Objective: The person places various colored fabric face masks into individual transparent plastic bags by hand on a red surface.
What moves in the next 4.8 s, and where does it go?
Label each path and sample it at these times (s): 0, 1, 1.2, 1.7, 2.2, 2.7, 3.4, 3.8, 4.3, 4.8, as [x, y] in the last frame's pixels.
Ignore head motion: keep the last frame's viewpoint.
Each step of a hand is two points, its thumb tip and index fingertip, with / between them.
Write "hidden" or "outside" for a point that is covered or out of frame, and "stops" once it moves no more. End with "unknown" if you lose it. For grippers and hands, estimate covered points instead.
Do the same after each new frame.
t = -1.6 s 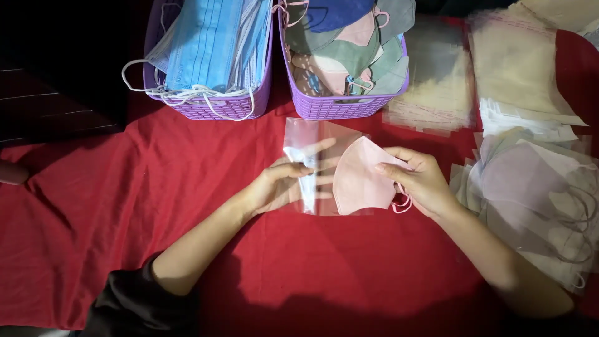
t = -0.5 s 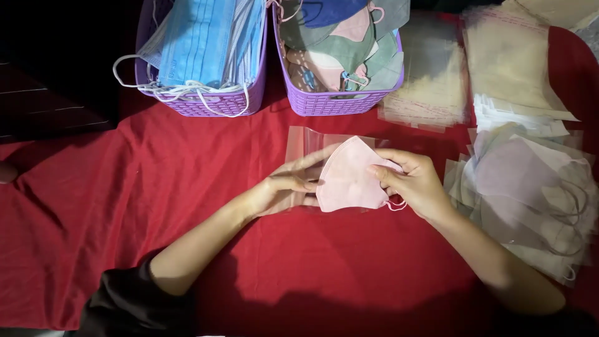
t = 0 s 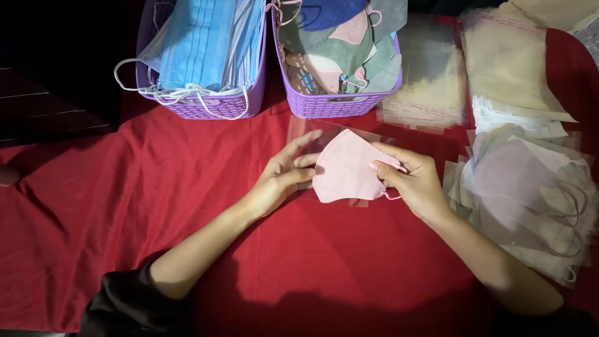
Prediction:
pink fabric face mask: [351, 168] [352, 160] [349, 162] [345, 167] [346, 165] [339, 174] [325, 176] [323, 176] [324, 188] [336, 204]
transparent plastic bag: [339, 164] [347, 165] [345, 165] [349, 168] [353, 168] [349, 175] [332, 180] [331, 179] [332, 191] [347, 209]
left hand: [315, 174]/[318, 133] [328, 175]/[328, 142] [325, 175]/[325, 150] [332, 187]/[333, 164] [339, 177]/[340, 170] [327, 173]/[324, 150] [318, 172]/[308, 131] [312, 165]/[298, 133] [313, 175]/[312, 157] [323, 188]/[328, 174]
right hand: [372, 167]/[373, 143] [377, 163]/[378, 157] [376, 165]/[377, 158] [374, 170]/[376, 168] [373, 167]/[378, 173] [365, 179]/[367, 175] [348, 189]/[350, 150] [347, 188]/[348, 150] [356, 180]/[355, 142] [371, 188]/[367, 179]

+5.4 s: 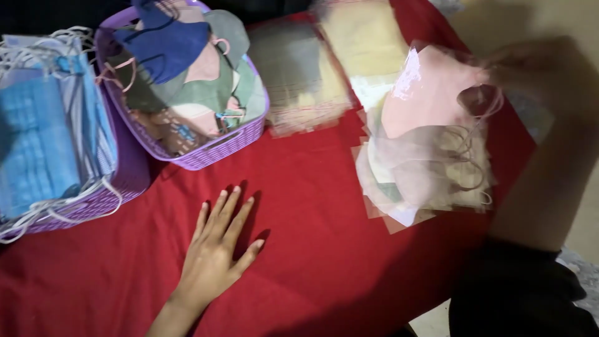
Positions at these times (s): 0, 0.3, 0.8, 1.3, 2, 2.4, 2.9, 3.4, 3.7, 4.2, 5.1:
pink fabric face mask: [429, 94] [422, 130] [407, 144] [403, 150] stops
transparent plastic bag: [435, 95] [428, 133] [414, 146] [410, 151] stops
dark blue fabric face mask: [167, 47] [167, 47] [167, 47] [167, 47] [167, 47] [182, 46] [144, 33] [252, 196] [261, 200] [259, 201] [260, 208]
left hand: [258, 244]/[246, 200] [257, 243]/[249, 199] [258, 242]/[246, 198] [263, 244]/[243, 198] [180, 88]/[196, 82] [206, 62]/[187, 62] [121, 38]/[117, 81] [216, 199]/[239, 191] [253, 215]/[254, 192] [249, 216]/[252, 189] [253, 219]/[256, 192]
right hand: [481, 75]/[478, 63] [436, 109]/[430, 107] [429, 106]/[428, 89] [281, 223]/[264, 184] [283, 236]/[261, 200] [282, 242]/[260, 202] [281, 234]/[261, 196] [293, 187]/[283, 181] [303, 182]/[296, 172] [339, 117]/[332, 113] [299, 214]/[289, 214]

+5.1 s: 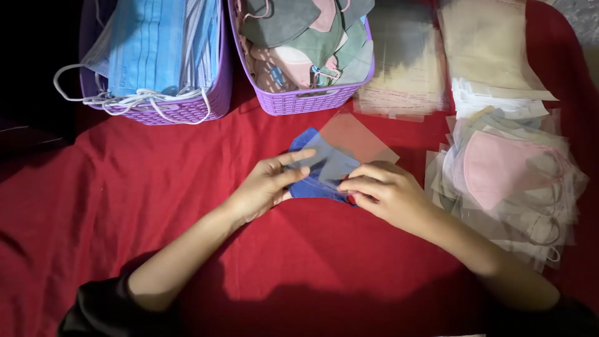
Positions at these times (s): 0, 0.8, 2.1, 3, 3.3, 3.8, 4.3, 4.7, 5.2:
dark blue fabric face mask: [318, 168] [309, 172] [326, 145] [332, 157] [333, 156] [336, 147] [334, 143] [326, 152] [327, 150]
transparent plastic bag: [348, 153] [333, 164] [283, 116] [313, 125] [299, 136] [300, 146] [310, 134] [314, 157] [314, 154]
left hand: [308, 176]/[317, 154] [301, 147]/[313, 152] [267, 132]/[263, 114] [233, 107]/[263, 97] [282, 144]/[281, 124] [283, 145]/[277, 127] [278, 151]/[280, 151] [292, 154]/[277, 108] [295, 156]/[295, 132]
right hand: [351, 189]/[342, 185] [373, 153]/[365, 146] [350, 147]/[345, 125] [353, 145]/[352, 143] [355, 143]/[354, 143] [352, 142]/[352, 138] [366, 130]/[355, 130] [352, 150]/[347, 141] [351, 145]/[347, 141]

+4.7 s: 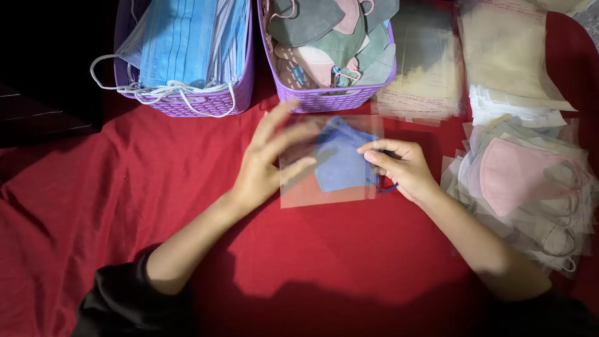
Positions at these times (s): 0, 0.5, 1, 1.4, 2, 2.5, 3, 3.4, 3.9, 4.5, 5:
dark blue fabric face mask: [344, 155] [346, 154] [347, 152] [350, 150] [428, 98] [394, 119] [367, 145] [363, 147] [356, 156] [355, 161] [347, 157]
transparent plastic bag: [330, 160] [332, 158] [327, 155] [321, 150] [308, 139] [313, 140] [314, 148] [315, 145] [322, 154] [334, 158] [332, 154]
left hand: [313, 156]/[302, 111] [315, 158]/[315, 135] [313, 153]/[317, 135] [305, 146]/[314, 131] [286, 133]/[298, 114] [289, 137]/[303, 117] [302, 145]/[314, 124] [304, 147]/[314, 123] [313, 160]/[323, 132] [320, 164]/[319, 134] [317, 161]/[317, 136]
right hand: [368, 155]/[364, 147] [368, 151]/[364, 146] [369, 147]/[364, 143] [380, 137]/[378, 117] [458, 102]/[472, 96] [415, 131]/[421, 117] [391, 147]/[391, 134] [383, 150]/[380, 130] [377, 159]/[375, 138] [376, 164]/[373, 148] [379, 161]/[375, 148]

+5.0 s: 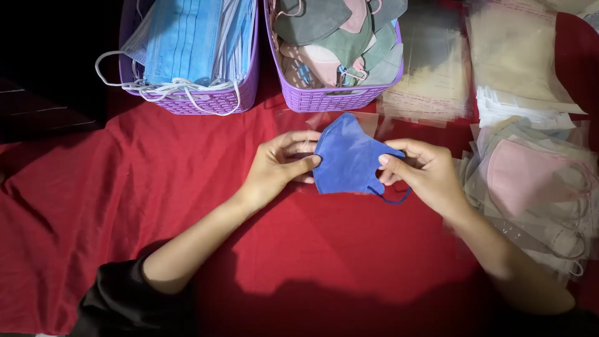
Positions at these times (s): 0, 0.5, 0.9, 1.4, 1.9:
dark blue fabric face mask: [350, 156] [348, 157] [351, 157] [345, 159] [341, 167]
transparent plastic bag: [335, 153] [339, 152] [343, 154] [337, 154] [342, 163]
left hand: [320, 160]/[320, 135] [326, 167]/[327, 139] [323, 163]/[320, 133] [319, 160]/[318, 138] [329, 173]/[326, 133]

